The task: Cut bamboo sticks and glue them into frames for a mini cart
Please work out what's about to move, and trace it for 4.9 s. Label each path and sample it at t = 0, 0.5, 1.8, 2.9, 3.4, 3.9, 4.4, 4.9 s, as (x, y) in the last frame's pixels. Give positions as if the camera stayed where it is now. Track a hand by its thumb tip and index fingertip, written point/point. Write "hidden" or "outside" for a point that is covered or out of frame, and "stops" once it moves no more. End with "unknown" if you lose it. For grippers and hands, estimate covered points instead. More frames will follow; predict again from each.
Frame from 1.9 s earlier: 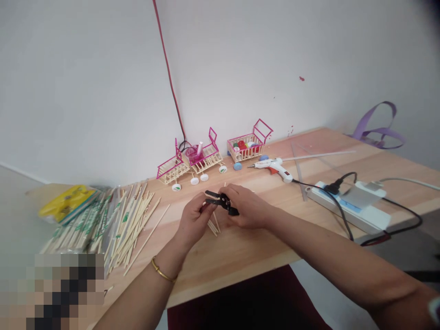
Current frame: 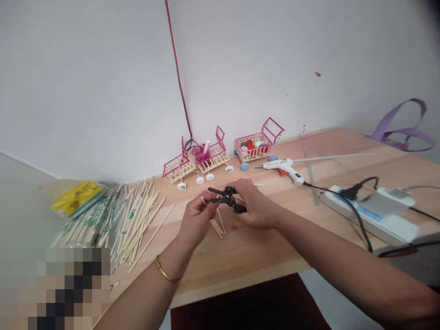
black cutting pliers: (229, 198) (228, 201) (228, 202) (256, 188) stops
short bamboo stick: (221, 219) (222, 221) (222, 223) (194, 198) (197, 191) (193, 194) (182, 204) (189, 202)
short bamboo stick: (203, 201) hidden hidden (185, 189) (192, 187) (187, 189) (173, 200) (184, 202)
long bamboo stick: (218, 227) (218, 227) (218, 227) (218, 227) (218, 227) (218, 227) (209, 225) (206, 226)
long bamboo stick: hidden hidden hidden (220, 217) (220, 217) (223, 225) (212, 216) (210, 216)
left hand: (218, 201)/(219, 201) (221, 205)/(222, 205) (222, 206)/(225, 208) (194, 184)/(196, 188) (201, 189)/(201, 188) (196, 191)/(198, 187) (185, 200)/(186, 198) (194, 204)/(194, 201)
right hand: (237, 210)/(226, 192) (235, 213)/(225, 191) (236, 212)/(230, 199) (246, 191)/(251, 178) (240, 197)/(234, 199) (220, 222)/(218, 217) (224, 229)/(218, 230) (228, 226)/(220, 227)

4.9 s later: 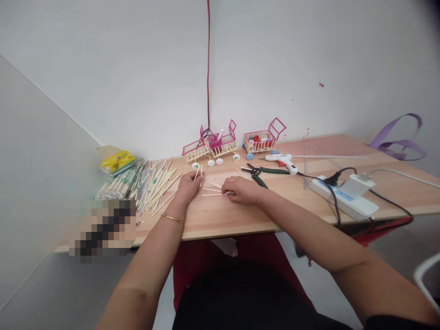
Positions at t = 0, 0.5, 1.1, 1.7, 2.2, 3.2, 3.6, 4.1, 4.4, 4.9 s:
short bamboo stick: (201, 174) (199, 177) (208, 187) (208, 192) (209, 193) (209, 196) (209, 193) stops
long bamboo stick: (214, 194) (213, 195) (222, 185) (220, 192) (221, 196) stops
long bamboo stick: (212, 190) (213, 187) (223, 175) (223, 175) (223, 175) (223, 175) (223, 175) (224, 182) (222, 186) (222, 186)
long bamboo stick: (216, 185) (218, 183) (230, 174) stops
left hand: (205, 176)/(205, 175) (200, 180)/(198, 171) (205, 180)/(206, 173) (208, 184)/(210, 186) (210, 189)/(211, 191) (211, 192)/(211, 194) (207, 186)/(207, 188) (204, 184)/(206, 185) (206, 185)/(207, 187) (206, 186)/(208, 188)
right hand: (229, 195)/(223, 196) (225, 192)/(223, 192) (234, 184)/(234, 185) (233, 191)/(232, 193) (233, 194)/(231, 197) (233, 195)/(231, 197) (233, 178)/(233, 179) (234, 180)/(235, 182) (233, 184)/(234, 185) (232, 185)/(233, 187)

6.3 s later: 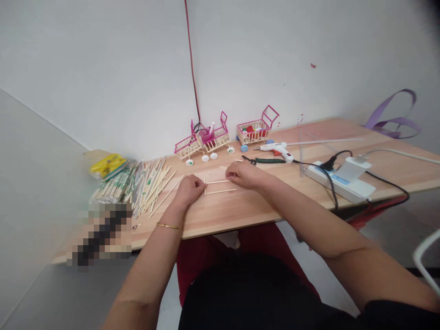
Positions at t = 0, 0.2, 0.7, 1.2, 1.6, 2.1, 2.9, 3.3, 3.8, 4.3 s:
left hand: (205, 184)/(202, 190) (206, 184)/(203, 189) (206, 184)/(203, 188) (201, 178)/(200, 183) (198, 177)/(199, 179) (189, 173)/(190, 174) (204, 184)/(195, 181) (190, 185)/(191, 184) (188, 186)/(189, 185) (191, 186)/(193, 185)
right hand: (230, 177)/(228, 179) (229, 181)/(226, 182) (227, 192)/(226, 193) (230, 170)/(228, 171) (232, 176)/(229, 177) (232, 176)/(229, 178) (231, 179)/(229, 180) (230, 178)/(229, 178) (238, 161)/(236, 163) (230, 173)/(228, 173)

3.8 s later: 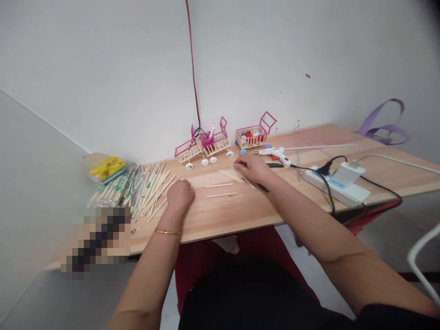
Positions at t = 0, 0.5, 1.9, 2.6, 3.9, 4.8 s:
black cutting pliers: (267, 166) (267, 166) (267, 166) (267, 166) (254, 168) (232, 166)
short bamboo stick: hidden hidden (218, 173) (220, 179) (211, 174) (217, 182)
left hand: (188, 189)/(188, 189) (191, 189)/(193, 189) (222, 172)/(222, 174) (222, 180)/(222, 181) (214, 175)/(214, 175) (218, 179)/(218, 177)
right hand: (237, 165)/(235, 167) (229, 177)/(228, 177) (220, 179)/(220, 184) (220, 187)/(224, 191) (249, 179)/(256, 164) (235, 170)/(226, 170)

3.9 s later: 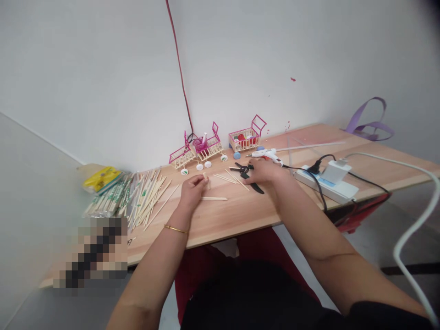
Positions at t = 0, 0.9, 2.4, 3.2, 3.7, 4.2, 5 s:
black cutting pliers: (245, 171) (217, 174) (213, 177) stops
short bamboo stick: (206, 180) (211, 187) (207, 187) (206, 187) (205, 186) (197, 178) (200, 181)
right hand: (244, 182)/(250, 167) (227, 174)/(219, 175) (230, 190)/(216, 170) (226, 191)/(213, 170) (225, 189)/(213, 173) stops

